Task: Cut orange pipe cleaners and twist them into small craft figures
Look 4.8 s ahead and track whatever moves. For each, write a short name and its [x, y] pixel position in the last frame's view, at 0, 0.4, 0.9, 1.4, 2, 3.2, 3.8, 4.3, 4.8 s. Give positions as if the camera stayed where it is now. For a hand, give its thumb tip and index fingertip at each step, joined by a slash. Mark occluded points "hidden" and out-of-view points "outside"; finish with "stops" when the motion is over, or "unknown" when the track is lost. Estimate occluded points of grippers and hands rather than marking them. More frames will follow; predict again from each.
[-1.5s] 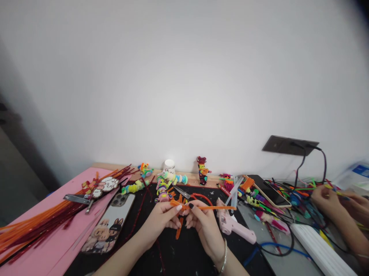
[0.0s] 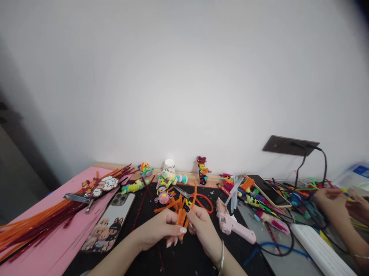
long orange pipe cleaner: [187, 217] [181, 229] [183, 233] [188, 213] [187, 213] [185, 216] [183, 228] [182, 234] [182, 235]
left hand: [188, 228]/[181, 241] [183, 249]/[177, 258] [185, 254]/[177, 260] [186, 216]/[181, 227] [184, 215]/[182, 224] [182, 220]/[175, 229] [188, 228]/[181, 236] [188, 229]/[178, 238] [188, 233]/[176, 241]
right hand: [186, 208]/[190, 223] [180, 221]/[186, 235] [176, 224]/[189, 237] [191, 202]/[196, 219] unknown

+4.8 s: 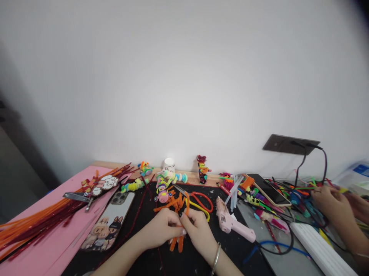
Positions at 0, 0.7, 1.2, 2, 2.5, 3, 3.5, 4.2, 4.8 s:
long orange pipe cleaner: [182, 234] [182, 209] [181, 217] [176, 210] [175, 201] [171, 198] [170, 198] [178, 215] [177, 228]
left hand: [187, 232]/[176, 240] [181, 208]/[180, 213] [181, 211]/[181, 212] [179, 202]/[175, 203] [180, 202]/[178, 212] [180, 202]/[175, 211] [180, 201]/[173, 213] [187, 222]/[185, 229] [184, 244]/[180, 248]
right hand: [181, 214]/[186, 227] [188, 204]/[192, 215] [184, 208]/[190, 218] [184, 209]/[185, 211] [182, 210]/[184, 211] [178, 210]/[181, 216] [176, 213]/[181, 225] [185, 206]/[190, 227] [179, 216]/[187, 236]

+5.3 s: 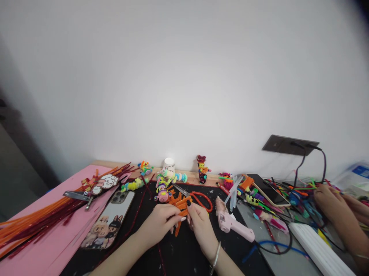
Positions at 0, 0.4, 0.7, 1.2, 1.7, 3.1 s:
long orange pipe cleaner: [182, 206] [182, 204] [180, 209] [180, 203] [175, 194] [166, 186]
left hand: [183, 215]/[176, 228] [182, 212]/[177, 226] [181, 202]/[177, 210] [181, 204]/[171, 208] [175, 195]/[170, 199] [168, 190]/[166, 196]
right hand: [188, 202]/[190, 221] [189, 201]/[189, 220] [186, 206]/[191, 224] [193, 201]/[192, 211] [200, 215]/[196, 202] unknown

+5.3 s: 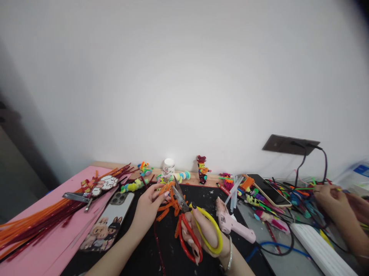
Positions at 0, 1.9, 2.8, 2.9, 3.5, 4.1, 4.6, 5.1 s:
long orange pipe cleaner: [166, 189] [165, 188] [163, 187] [163, 188] [160, 186] [168, 191] [178, 202] [182, 208]
scissors with red and yellow handles: [186, 208] hidden [184, 209] [186, 207] [193, 200] stops
left hand: [169, 192]/[166, 188] [169, 190]/[169, 185] [164, 188]/[162, 197] [164, 188]/[162, 196] [164, 186]/[164, 188] [174, 192]/[172, 191] [181, 204]/[180, 210] [183, 212]/[182, 223]

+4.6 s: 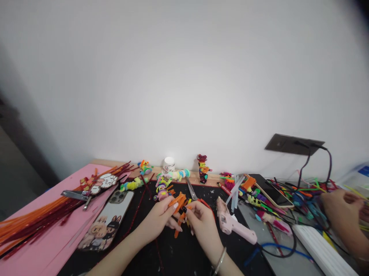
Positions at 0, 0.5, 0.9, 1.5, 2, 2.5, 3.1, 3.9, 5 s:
long orange pipe cleaner: [178, 202] [182, 208] [183, 209] [181, 215] [181, 217] [179, 219] [179, 224] [175, 226] [175, 226]
scissors with red and yellow handles: [195, 199] [195, 199] [195, 199] [195, 199] [195, 199] [195, 199] [195, 199] [193, 198] [186, 207]
left hand: [181, 204]/[179, 210] [183, 212]/[181, 223] [181, 209]/[179, 224] [184, 214]/[179, 229] [180, 206]/[176, 220] [183, 211]/[178, 226] [182, 208]/[180, 221] [174, 197]/[173, 206] [166, 187]/[166, 196]
right hand: [184, 208]/[185, 215] [184, 207]/[187, 212] [182, 209]/[186, 213] [183, 206]/[187, 215] [184, 208]/[185, 218] [188, 209]/[186, 216] [189, 208]/[190, 220] [203, 216]/[196, 201] [186, 219]/[190, 217]

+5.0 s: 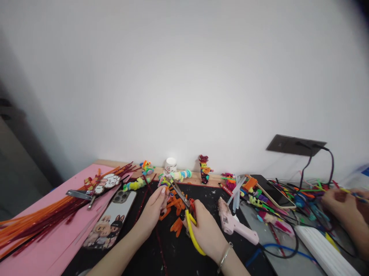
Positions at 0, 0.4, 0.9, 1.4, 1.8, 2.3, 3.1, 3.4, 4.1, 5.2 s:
scissors with red and yellow handles: [188, 207] [185, 211] [184, 210] [187, 210] [196, 200] [194, 201] [192, 201] [188, 207] [186, 211] [196, 197]
left hand: [168, 187]/[168, 196] [169, 190]/[169, 200] [171, 191]/[171, 200] [171, 192]/[171, 201] [174, 202]/[180, 196] [178, 223]/[179, 222] [172, 190]/[173, 189] [170, 188]/[171, 191] [172, 190]/[170, 196] [174, 198]/[174, 201]
right hand: [187, 218]/[192, 216] [185, 220]/[190, 222] [185, 220]/[191, 224] [186, 216]/[193, 225] [192, 205]/[199, 214] [193, 206]/[199, 214] [190, 211]/[196, 214] [187, 216]/[194, 220] [185, 219]/[193, 224] [198, 206]/[200, 208]

